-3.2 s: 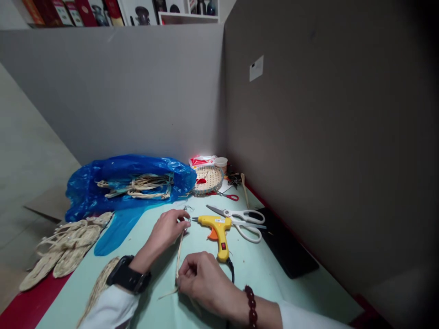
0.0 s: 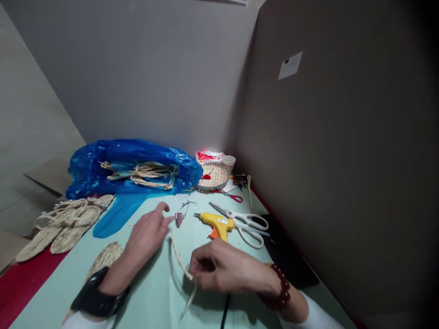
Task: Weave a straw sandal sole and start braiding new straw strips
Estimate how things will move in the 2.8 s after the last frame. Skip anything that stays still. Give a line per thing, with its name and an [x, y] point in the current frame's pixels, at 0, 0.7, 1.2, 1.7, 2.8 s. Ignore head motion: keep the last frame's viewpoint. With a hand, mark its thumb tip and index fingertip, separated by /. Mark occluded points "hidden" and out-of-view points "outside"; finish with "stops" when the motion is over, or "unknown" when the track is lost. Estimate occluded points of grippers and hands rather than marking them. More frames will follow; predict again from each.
thin braided straw strip: [182, 265] [180, 267] [184, 260] [178, 255] [163, 244]
left hand: [174, 214]/[172, 213] [189, 261]/[190, 273] [185, 257]/[186, 267] [180, 251]/[179, 268] [163, 239]/[161, 245]
right hand: [198, 285]/[199, 287] [191, 262]/[193, 267] [188, 259]/[187, 251] [182, 262]/[182, 246] [228, 215]/[236, 227]

